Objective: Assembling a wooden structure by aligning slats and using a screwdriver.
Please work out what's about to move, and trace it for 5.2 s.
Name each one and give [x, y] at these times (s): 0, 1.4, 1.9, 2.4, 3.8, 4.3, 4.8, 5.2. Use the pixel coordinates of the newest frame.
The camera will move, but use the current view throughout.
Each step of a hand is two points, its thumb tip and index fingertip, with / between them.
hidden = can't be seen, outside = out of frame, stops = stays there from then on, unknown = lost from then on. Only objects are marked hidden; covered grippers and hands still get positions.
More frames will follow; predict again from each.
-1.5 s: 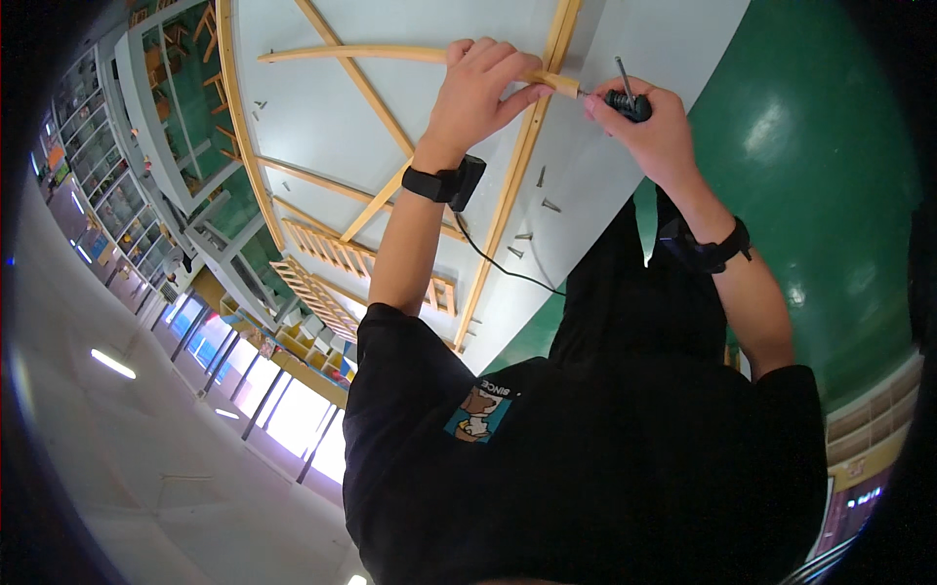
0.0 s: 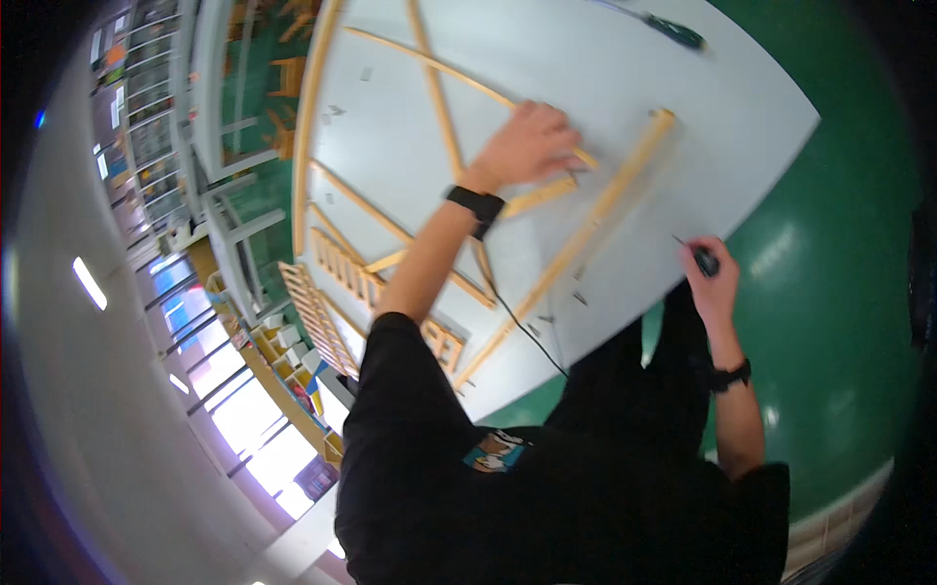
black and green folding hex key set: [704, 260] [691, 233] [700, 230] [702, 230] [681, 136] hidden hidden outside
long wooden rail with rounded end: [584, 234] [598, 210] [595, 220] [574, 244] [544, 252] stops
left hand: [578, 160]/[572, 142] [595, 207]/[575, 201] [602, 204]/[582, 198] [601, 197]/[583, 182] [682, 254]/[659, 249] [722, 181]/[688, 199] [524, 14]/[501, 21] [375, 1]/[372, 5]
right hand: [685, 245]/[692, 245] [666, 223]/[670, 226] [677, 219]/[679, 225] [677, 223]/[679, 225] [654, 151]/[672, 149] unknown

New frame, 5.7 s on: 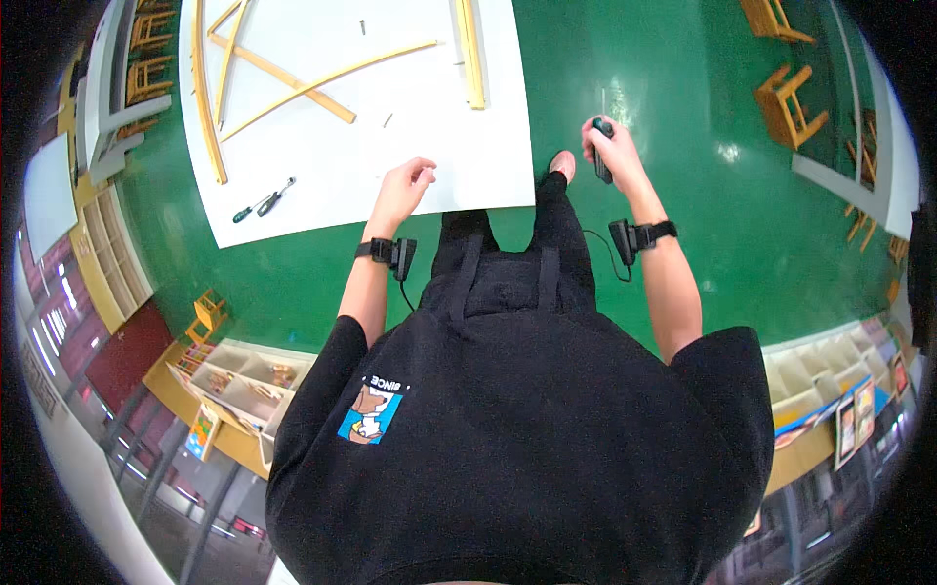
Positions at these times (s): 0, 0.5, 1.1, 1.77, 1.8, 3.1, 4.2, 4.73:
black and green folding hex key set: [602, 148] [587, 145] [530, 55] [503, 37] [503, 35] [519, 39] [580, 123] [527, 100]
long wooden slat with protruding screw: [468, 51] [468, 51] [467, 13] [485, 38] [483, 38] [485, 56] [487, 63] [499, 58]
long wooden slat with end hole: [477, 51] [477, 51] [474, 9] [490, 34] [489, 34] [492, 51] [495, 60] [508, 54]
left hand: [429, 164]/[433, 160] [473, 90]/[467, 92] [485, 85]/[470, 88] [478, 91]/[492, 102] [480, 90]/[494, 101] [472, 91]/[497, 99] [504, 119]/[480, 113] [507, 119]/[494, 111]
right hand: [584, 127]/[581, 128] [570, 118]/[566, 120] [502, 43]/[502, 51] [475, 38]/[487, 46] [474, 36]/[486, 45] [494, 38]/[504, 42] [564, 119]/[560, 120] [502, 102]/[513, 101]

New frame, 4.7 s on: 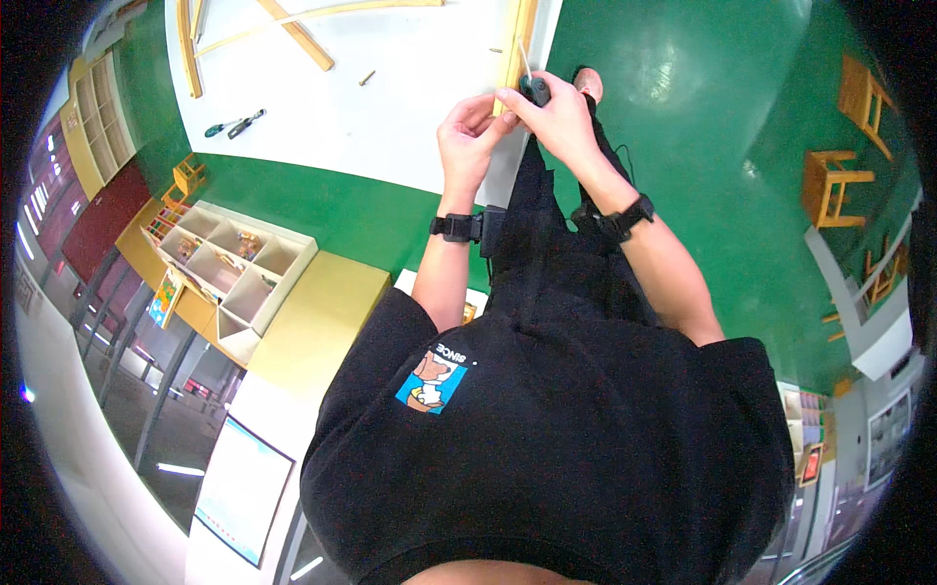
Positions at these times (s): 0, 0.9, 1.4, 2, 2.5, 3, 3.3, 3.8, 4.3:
black and green folding hex key set: [536, 92] [564, 99] [573, 106] [571, 113] [570, 112] [565, 112] stops
long wooden slat with protruding screw: [512, 47] [544, 47] [553, 41] [562, 33] [557, 32] [554, 37] [553, 39] stops
long wooden slat with end hole: [524, 47] [555, 47] [563, 41] [571, 34] [567, 33] [564, 38] [563, 40] stops
left hand: [503, 107]/[494, 89] [516, 92]/[517, 104] [520, 100]/[522, 104] [529, 106]/[527, 116] [526, 106]/[525, 120] [521, 103]/[523, 107] [521, 104]/[525, 111] [513, 102]/[516, 113] [511, 94]/[514, 108]
right hand: [502, 90]/[521, 84] [528, 87]/[539, 90] [539, 86]/[543, 84] [541, 89]/[545, 90] [538, 93]/[542, 97] [533, 94]/[539, 94] [531, 96]/[536, 94] stops

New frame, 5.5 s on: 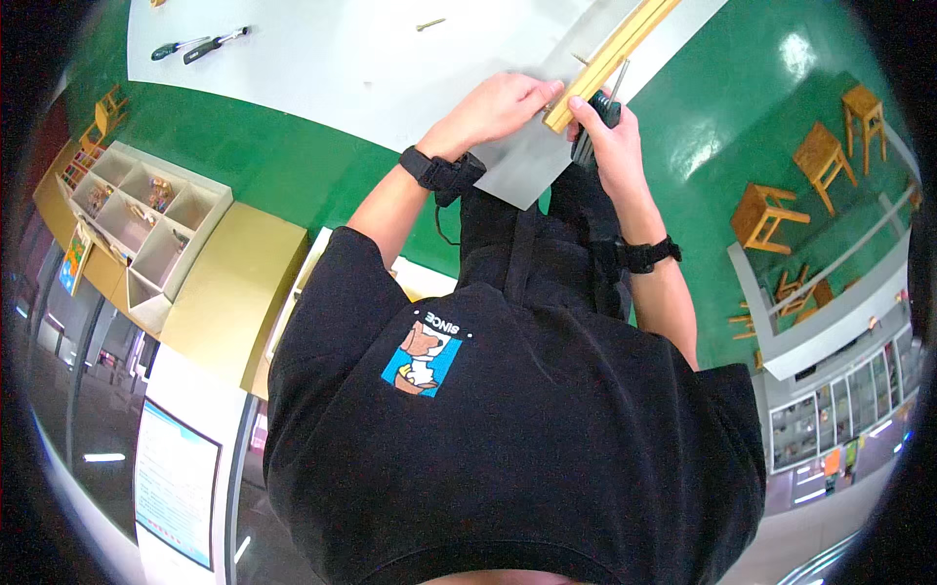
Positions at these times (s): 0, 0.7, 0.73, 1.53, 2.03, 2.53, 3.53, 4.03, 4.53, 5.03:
black and green folding hex key set: [597, 120] [592, 116] [590, 118] [590, 117] [590, 116] [594, 111] [574, 103] [575, 106] [579, 95] [595, 78]
long wooden slat with protruding screw: [605, 58] [594, 60] [593, 59] [592, 60] [591, 61] [586, 61] [581, 49] [580, 44] [592, 31] [606, 7]
long wooden slat with end hole: [613, 64] [603, 66] [601, 65] [600, 66] [600, 67] [595, 65] [593, 53] [590, 49] [602, 37] [615, 14]
left hand: [555, 90]/[544, 98] [550, 89]/[534, 101] [548, 88]/[531, 101] [543, 90]/[527, 103] [489, 61]/[483, 42] [551, 123]/[544, 88] [552, 111]/[536, 86] [549, 105]/[536, 82] [556, 97]/[541, 77] [556, 88]/[540, 67]

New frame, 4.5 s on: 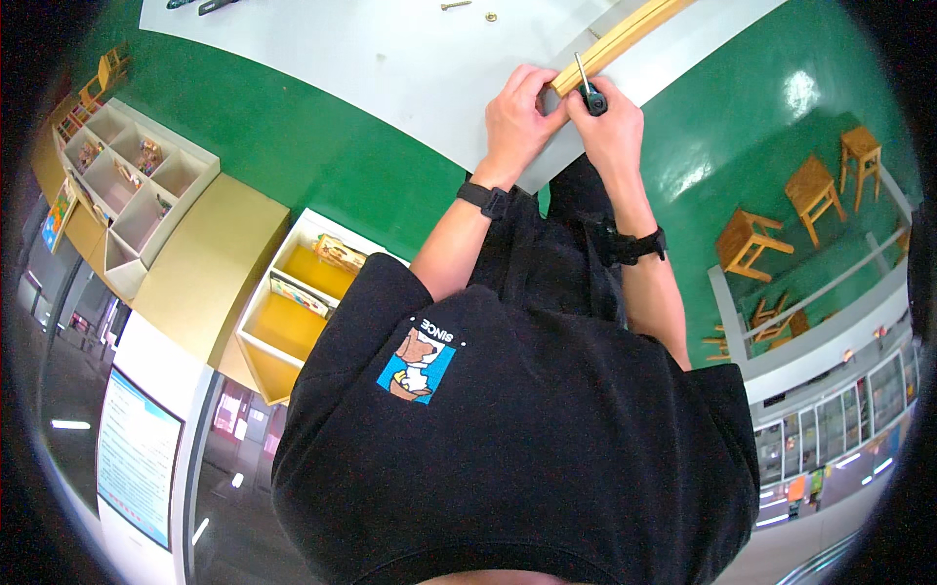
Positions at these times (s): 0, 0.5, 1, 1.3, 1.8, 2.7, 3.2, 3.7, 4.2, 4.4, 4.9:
black and green folding hex key set: [593, 98] [610, 84] [603, 79] [602, 76] [605, 82] [597, 94] [593, 97] [595, 97] [600, 99] [597, 97] [607, 102]
long wooden slat with protruding screw: [615, 38] [633, 17] [615, 19] [606, 21] [605, 28] [585, 36] [586, 35] [593, 37] stops
long wooden slat with end hole: [624, 45] [640, 26] [623, 26] [614, 28] [613, 35] [596, 43] [597, 42] [603, 44] stops
left hand: [570, 96]/[559, 76] [571, 88]/[558, 65] [569, 74]/[556, 50] [565, 71]/[552, 47] [565, 78]/[555, 54] [557, 84]/[546, 64] [556, 75]/[550, 64] [552, 56]/[553, 57] [560, 60]/[556, 58] stops
right hand: [570, 87]/[582, 81] [581, 79]/[588, 76] [575, 71]/[589, 64] [572, 65]/[575, 72] [576, 69]/[585, 73] [570, 76]/[580, 80] [566, 76]/[565, 81] [569, 79]/[581, 79] [574, 81]/[590, 76] [570, 78]/[577, 81] [581, 81]/[594, 80]

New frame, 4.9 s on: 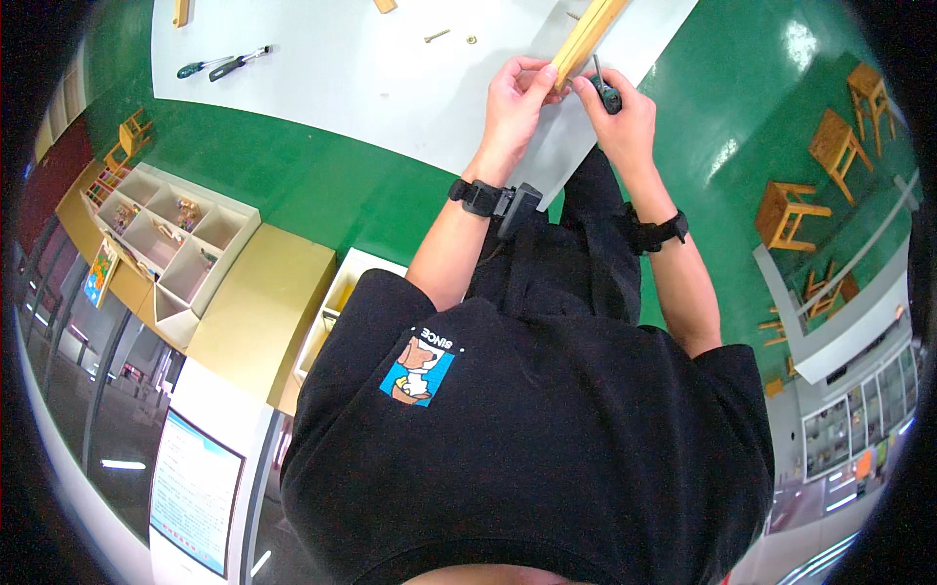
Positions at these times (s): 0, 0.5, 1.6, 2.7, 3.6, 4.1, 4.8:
black and green folding hex key set: [606, 95] [610, 89] [618, 100] [639, 102] [637, 105] [551, 36] [635, 60]
long wooden slat with protruding screw: [583, 37] [583, 39] [591, 38] [621, 40] [606, 32] [618, 10] [614, 7]
long wooden slat with end hole: [593, 41] [593, 44] [601, 43] [630, 44] [615, 36] [629, 14] [629, 12]
thick brass bolt: hidden [571, 86] [582, 91] [606, 93] [609, 75] [558, 59] [478, 43]
left hand: [552, 63]/[551, 61] [557, 62]/[554, 58] [566, 66]/[561, 62] [591, 73]/[582, 67] [574, 60]/[568, 54] [578, 65]/[562, 39] [558, 56]/[569, 64]
right hand: [576, 81]/[589, 77] [577, 77]/[590, 73] [587, 85]/[592, 85] [609, 84]/[612, 87] [609, 88]/[620, 78] [496, 37]/[494, 32] [601, 29]/[614, 42]

